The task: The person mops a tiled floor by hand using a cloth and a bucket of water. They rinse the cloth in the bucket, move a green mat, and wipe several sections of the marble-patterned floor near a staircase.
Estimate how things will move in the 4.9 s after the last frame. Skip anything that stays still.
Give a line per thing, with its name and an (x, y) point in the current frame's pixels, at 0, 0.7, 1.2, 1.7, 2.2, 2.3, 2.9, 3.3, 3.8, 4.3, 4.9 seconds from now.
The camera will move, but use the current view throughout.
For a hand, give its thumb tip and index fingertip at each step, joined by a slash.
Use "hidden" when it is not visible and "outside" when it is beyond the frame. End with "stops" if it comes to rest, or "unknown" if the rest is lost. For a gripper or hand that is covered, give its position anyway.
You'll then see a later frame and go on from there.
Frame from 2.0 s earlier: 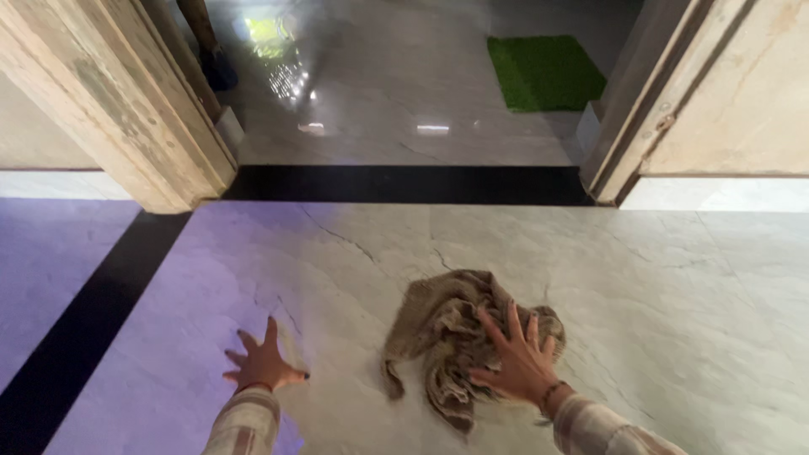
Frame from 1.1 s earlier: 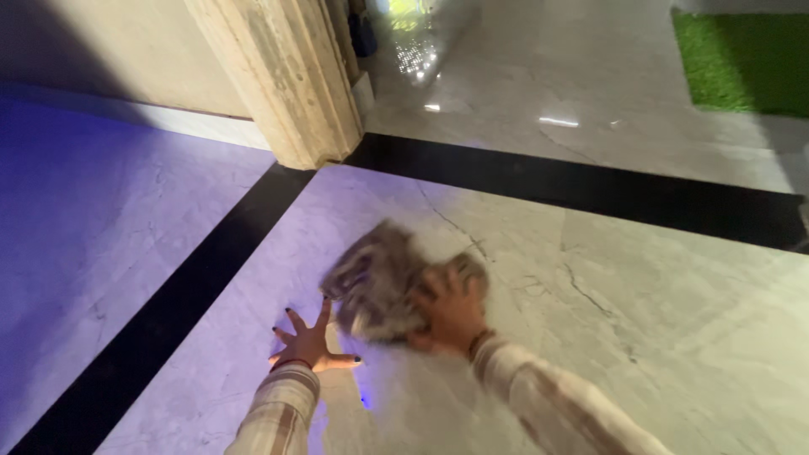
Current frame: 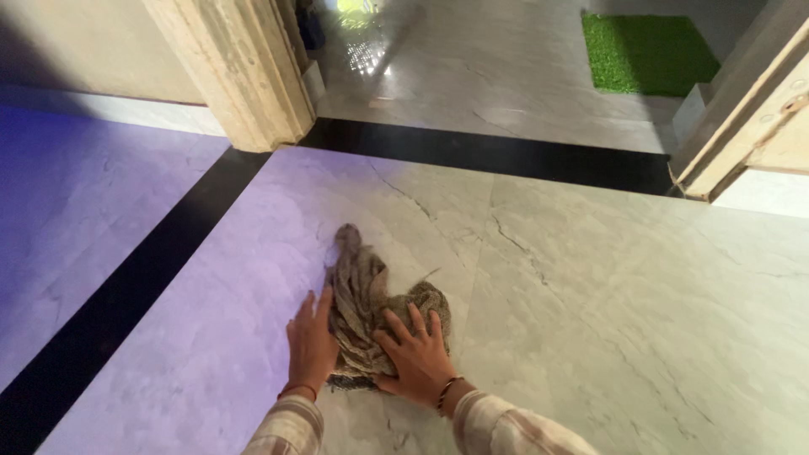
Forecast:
brown mopping cloth: (375, 316) (756, 338) (529, 270) (421, 326) (555, 287) (549, 286) (344, 335) outside (174, 365) (464, 217) (404, 194)
left hand: (322, 338)/(324, 289) (395, 343)/(389, 292) (407, 359)/(398, 308) (373, 354)/(352, 298) (323, 339)/(304, 280) (322, 342)/(307, 283) (251, 359)/(220, 346) (139, 417)/(90, 425) (186, 372)/(137, 353) (248, 355)/(207, 302) (244, 383)/(209, 314)
right hand: (376, 380)/(378, 331) (773, 387)/outside (532, 303)/(515, 270) (459, 337)/(447, 307) (580, 303)/(599, 264) (564, 308)/(581, 268) (310, 381)/(314, 338) outside (210, 374)/(196, 351) (370, 246)/(375, 238) (317, 236)/(320, 220)

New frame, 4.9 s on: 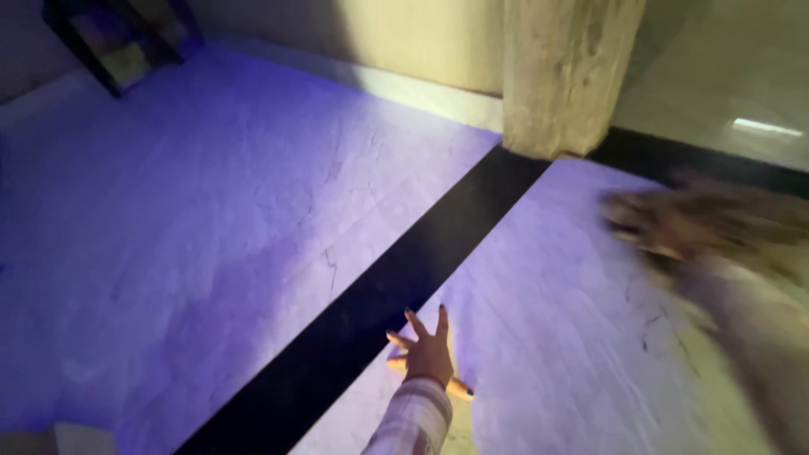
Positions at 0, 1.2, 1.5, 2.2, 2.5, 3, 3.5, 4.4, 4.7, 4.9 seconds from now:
brown mopping cloth: (720, 227) (480, 290) (413, 341) (402, 402) (396, 404) (347, 410) (450, 389) (492, 302) (563, 318) (566, 320)
left hand: (472, 397)/(440, 304) (459, 368)/(441, 304) (397, 429)/(384, 372) (480, 401)/(465, 352) (406, 410)/(397, 368) (415, 378)/(372, 357) outside/(458, 406) (543, 281)/(521, 237) (611, 306)/(609, 263) (607, 314)/(600, 277)
right hand: (562, 248)/(566, 230) (451, 365)/(439, 335) (414, 429)/(381, 399) (614, 424)/(604, 373) (627, 407)/(642, 385) (601, 409)/(611, 392) (602, 396)/(614, 385) (624, 365)/(631, 317) (623, 382)/(626, 325) (617, 379)/(625, 324)

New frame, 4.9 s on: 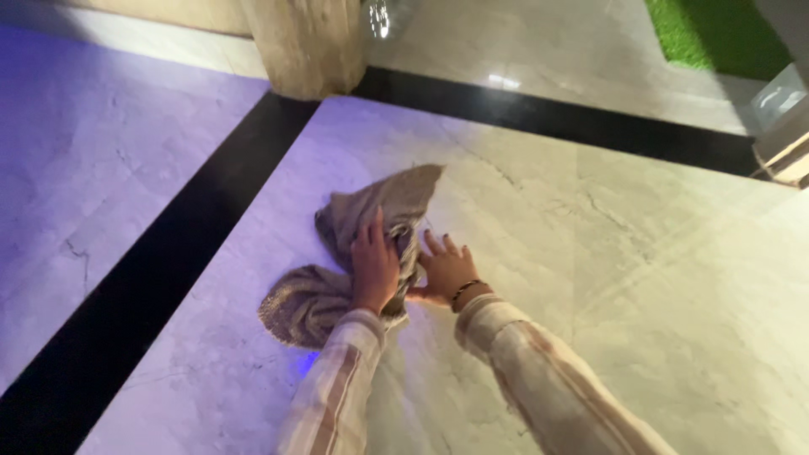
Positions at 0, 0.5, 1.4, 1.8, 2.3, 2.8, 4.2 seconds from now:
brown mopping cloth: (354, 255) (440, 298) (665, 373) (742, 338) (414, 310) (622, 323) (597, 414)
left hand: (390, 241)/(378, 207) (513, 313)/(520, 267) (573, 424)/(559, 367) outside/(431, 367) outside/(412, 379) outside/(431, 373) outside/(323, 440)
right hand: (404, 297)/(411, 246) (571, 308)/(549, 284) (679, 415)/(667, 367) (706, 321)/(720, 304) (381, 366)/(367, 335) (588, 333)/(607, 295) (576, 450)/(600, 401)

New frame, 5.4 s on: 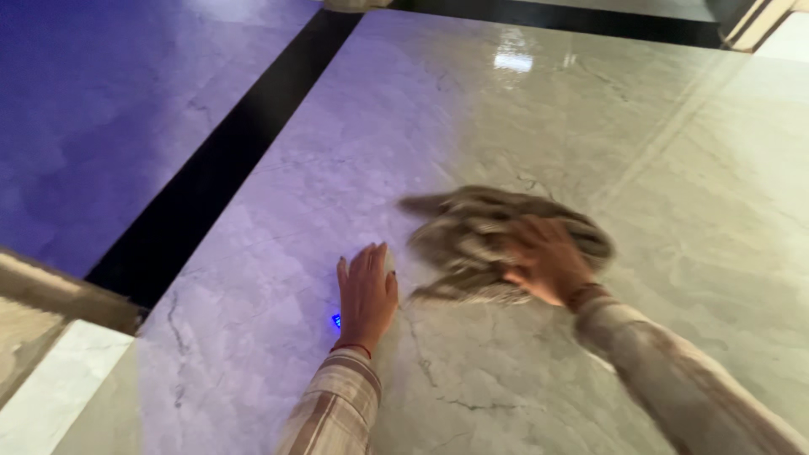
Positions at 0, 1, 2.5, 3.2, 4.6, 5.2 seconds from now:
brown mopping cloth: (503, 243) (445, 265) outside (693, 296) (559, 317) (325, 352)
left hand: (391, 275)/(382, 246) (417, 276)/(398, 247) (611, 332)/(577, 263) (608, 338)/(576, 264) (597, 351)/(559, 318) (294, 395)/(266, 377)
right hand: (505, 275)/(498, 241) (412, 325)/(411, 281) outside (706, 347)/(685, 303) (591, 296)/(575, 281) (533, 323)/(512, 293)

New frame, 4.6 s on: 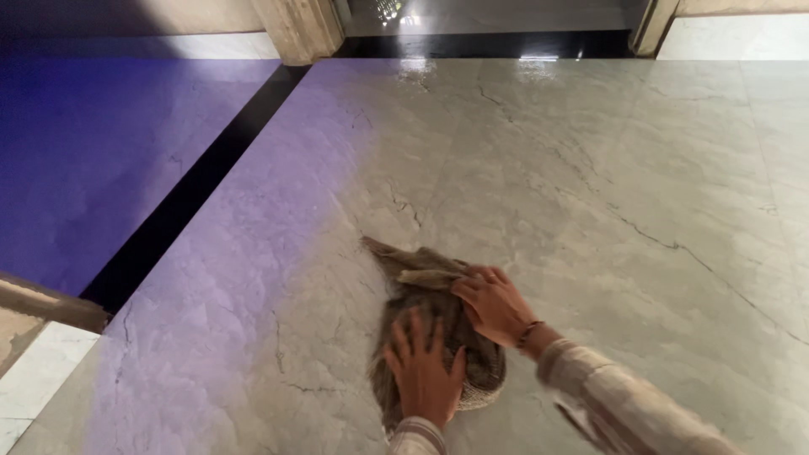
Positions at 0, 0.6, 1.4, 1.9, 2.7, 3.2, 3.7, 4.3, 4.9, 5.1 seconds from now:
brown mopping cloth: (436, 322) (255, 364) (377, 307) (223, 338) (185, 402) outside (211, 329) outside (311, 291) (194, 347)
left hand: (462, 350)/(436, 323) (221, 402)/(199, 387) (377, 317)/(388, 287) (184, 374)/(172, 348) outside/(45, 445) outside outside outside outside outside
right hand: (467, 303)/(456, 290) (402, 327)/(386, 302) (424, 312)/(410, 292) (251, 351)/(256, 336) (219, 354)/(250, 348) outside (218, 339)/(229, 304) outside (301, 302)/(314, 267) (186, 366)/(192, 328)

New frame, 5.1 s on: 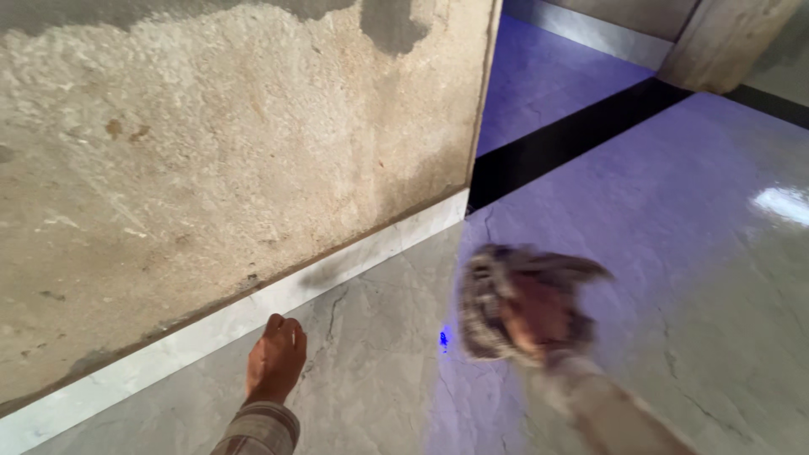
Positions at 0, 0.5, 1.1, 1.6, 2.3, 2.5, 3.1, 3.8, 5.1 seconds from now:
brown mopping cloth: (521, 301) (333, 373) (676, 332) (588, 352) outside outside outside outside outside
left hand: (298, 331)/(297, 333) (317, 314)/(314, 319) (457, 294)/(455, 296) (534, 305)/(516, 289) (738, 382)/(730, 355) (758, 379)/(750, 349) outside outside outside
right hand: (509, 313)/(522, 283) (327, 390)/(317, 363) (672, 361)/(700, 336) (552, 376)/(563, 341) outside outside outside outside outside

